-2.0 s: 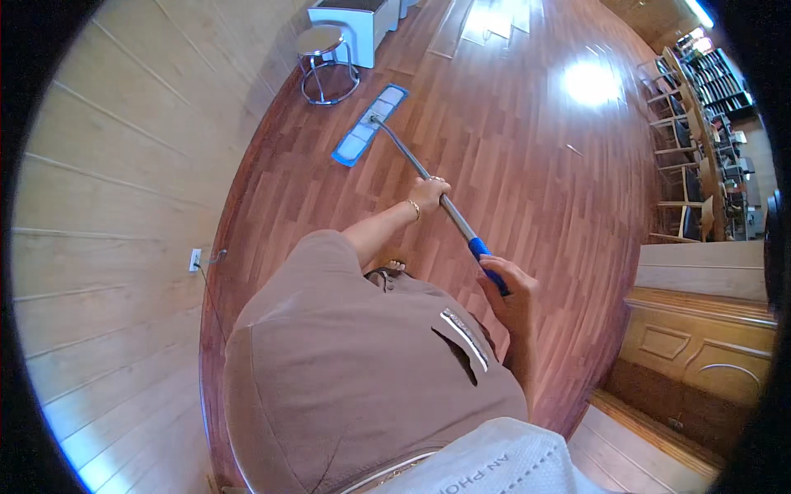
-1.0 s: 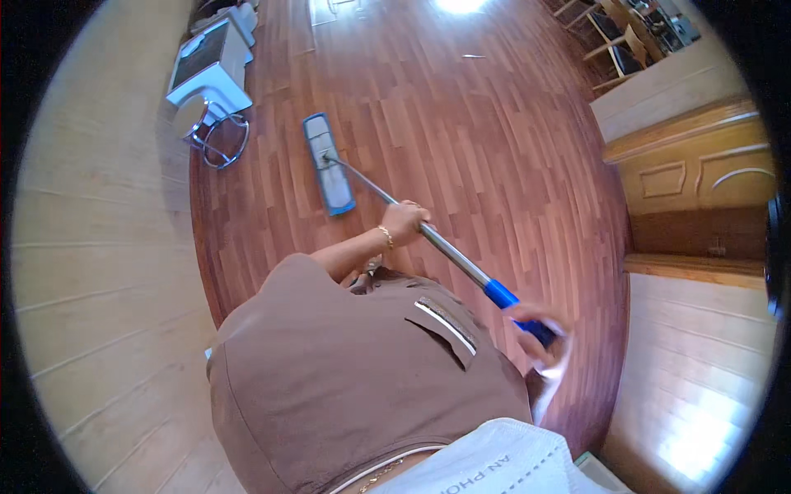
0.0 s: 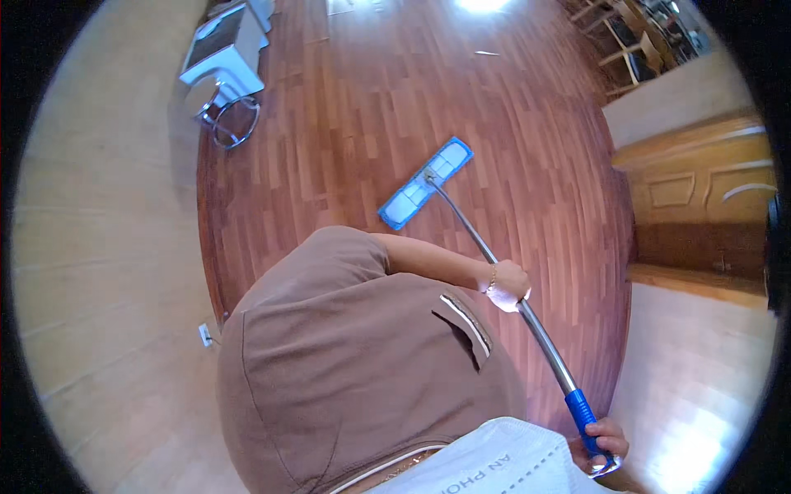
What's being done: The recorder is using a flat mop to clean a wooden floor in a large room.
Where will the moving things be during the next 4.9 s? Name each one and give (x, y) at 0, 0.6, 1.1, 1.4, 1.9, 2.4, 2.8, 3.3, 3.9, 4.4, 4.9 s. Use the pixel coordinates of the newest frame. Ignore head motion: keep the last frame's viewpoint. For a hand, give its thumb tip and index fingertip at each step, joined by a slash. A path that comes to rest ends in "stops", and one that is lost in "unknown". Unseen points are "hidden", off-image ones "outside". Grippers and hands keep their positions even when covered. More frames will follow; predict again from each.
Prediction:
blue flat mop with metal handle: (489, 256) (342, 214) (276, 221) (282, 217) (352, 192) (401, 201) (338, 172) (373, 175) (433, 337) (380, 416) (349, 420)
left hand: (511, 304)/(509, 299) (392, 226)/(390, 223) (322, 227)/(323, 223) (331, 221)/(331, 220) (417, 214)/(416, 212) (425, 218)/(438, 191) (219, 257)/(152, 173) (162, 151)/(148, 114) (311, 307)/(359, 298) (388, 425)/(403, 426) (355, 430)/(362, 436)
right hand: (598, 461)/(605, 438) (511, 298)/(507, 282) (390, 266)/(391, 262) (403, 253)/(404, 252) (461, 345)/(464, 309) (383, 251)/(392, 225) (353, 189)/(360, 180) (363, 182)/(366, 180) (417, 302)/(424, 299) (377, 382)/(373, 391) (349, 401)/(344, 406)

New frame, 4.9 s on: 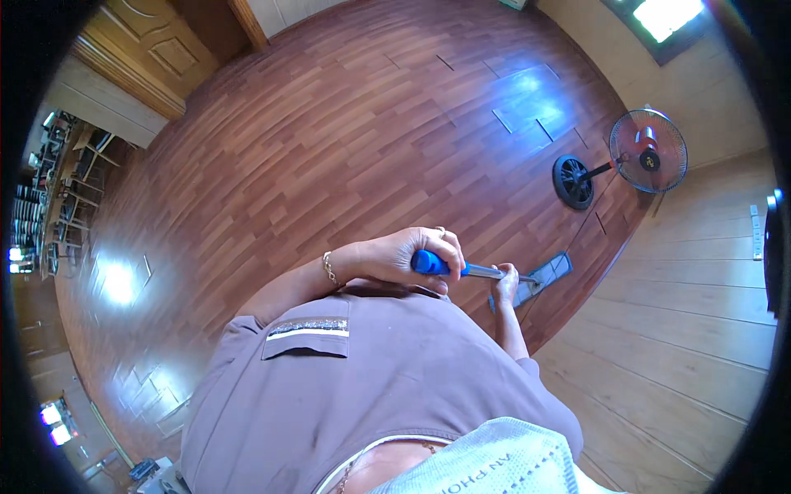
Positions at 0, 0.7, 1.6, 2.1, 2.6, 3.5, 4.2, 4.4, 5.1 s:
blue flat mop with metal handle: (489, 273) (415, 200) (273, 306) (232, 281) (299, 178) (352, 127) (244, 181) (229, 183) (251, 179)
left hand: (445, 300)/(454, 286) (381, 286)/(374, 275) (360, 413)/(327, 411) (253, 407)/(223, 394) (244, 275)/(232, 257) (318, 170)/(305, 160) (322, 153)/(293, 152) (305, 133)/(284, 122) (319, 143)/(307, 149)
right hand: (490, 266)/(499, 267) (415, 191)/(422, 188) (283, 305)/(283, 293) (257, 274)/(257, 267) (321, 181)/(328, 174) (365, 133)/(371, 128) (277, 167)/(260, 160) (251, 85)/(236, 73) (297, 121)/(303, 96)

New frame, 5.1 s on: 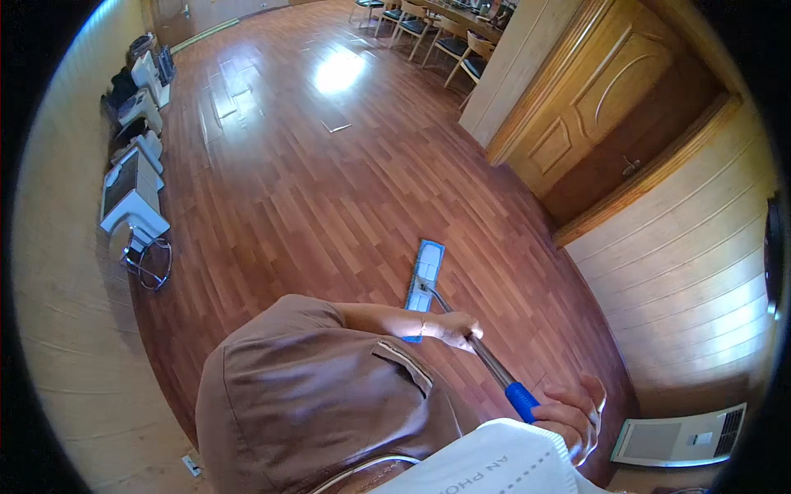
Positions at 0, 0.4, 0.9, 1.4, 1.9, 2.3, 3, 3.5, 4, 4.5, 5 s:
blue flat mop with metal handle: (447, 310) (422, 304) (343, 302) (299, 355) (293, 358) (354, 330) (438, 318) (349, 250) (274, 258) (253, 272) (317, 278)
left hand: (470, 350)/(465, 338) (455, 338)/(447, 331) (387, 310)/(378, 309) (304, 350)/(300, 350) (298, 354)/(294, 354) (394, 345)/(393, 341) (472, 358)/(469, 351) (387, 279)/(383, 274) (306, 273)/(305, 272) (283, 288)/(282, 286) (335, 293)/(327, 289)
right hand: (525, 439)/(542, 427) (544, 427)/(556, 411) (510, 379)/(505, 353) (397, 359)/(388, 355) (385, 354)/(389, 358) (568, 442)/(555, 403) (573, 456)/(569, 443) (447, 340)/(446, 333) (347, 329)/(346, 326) (331, 330)/(331, 328) (354, 370)/(355, 374)

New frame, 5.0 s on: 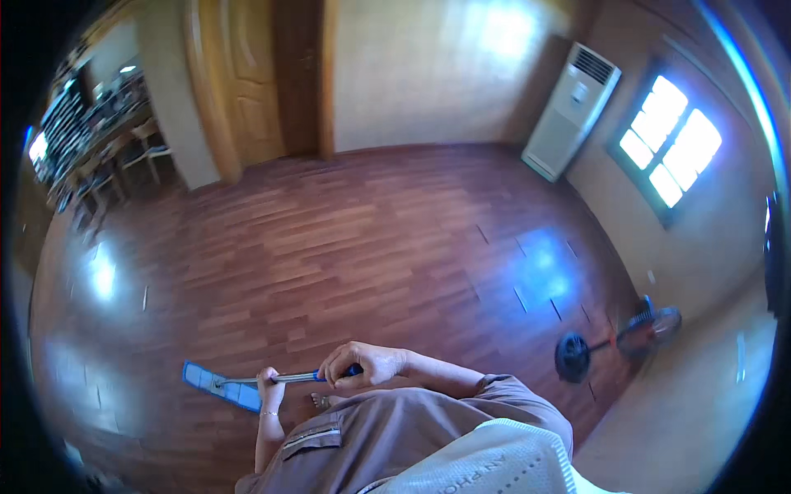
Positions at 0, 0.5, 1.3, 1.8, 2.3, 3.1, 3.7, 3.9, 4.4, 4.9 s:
blue flat mop with metal handle: (257, 380) (384, 335) (411, 409) (283, 385) (242, 386) (393, 448) (501, 418) (516, 410) (541, 371) (522, 328)
left hand: (283, 374)/(276, 379) (380, 326)/(375, 332) (417, 399)/(416, 398) (299, 376)/(293, 376) (272, 389)/(266, 387) (387, 425)/(381, 424) (491, 440)/(495, 438) (504, 440)/(507, 439) (528, 406)/(531, 403) (500, 336)/(493, 331)
right hand: (340, 389)/(345, 389) (437, 399)/(442, 397) outside (334, 481)/(331, 464) (302, 460)/(307, 457) outside outside outside (579, 493)/(579, 479) (575, 395)/(577, 380)

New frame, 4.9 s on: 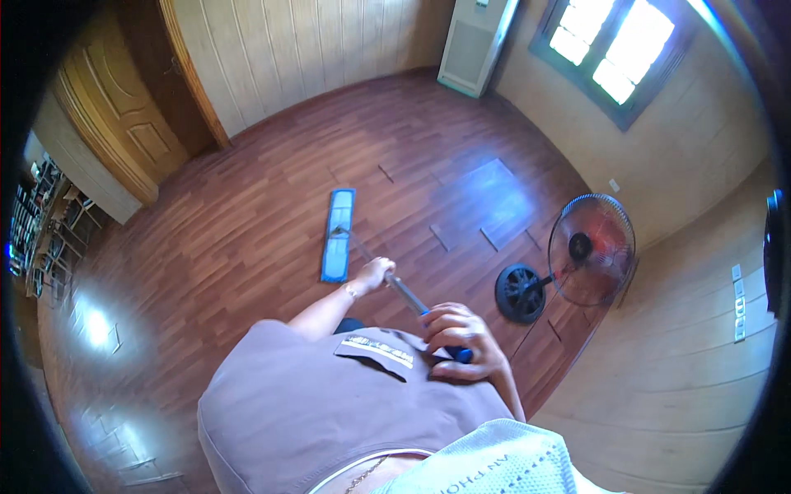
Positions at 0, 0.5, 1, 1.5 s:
blue flat mop with metal handle: (391, 277) (387, 217) (442, 164) (468, 138)
left hand: (398, 279)/(387, 276) (390, 227)/(384, 227) (446, 187)/(438, 185) (465, 166)/(457, 163)
right hand: (430, 374)/(434, 351) (445, 252)/(446, 251) (480, 187)/(480, 184) (518, 135)/(518, 141)

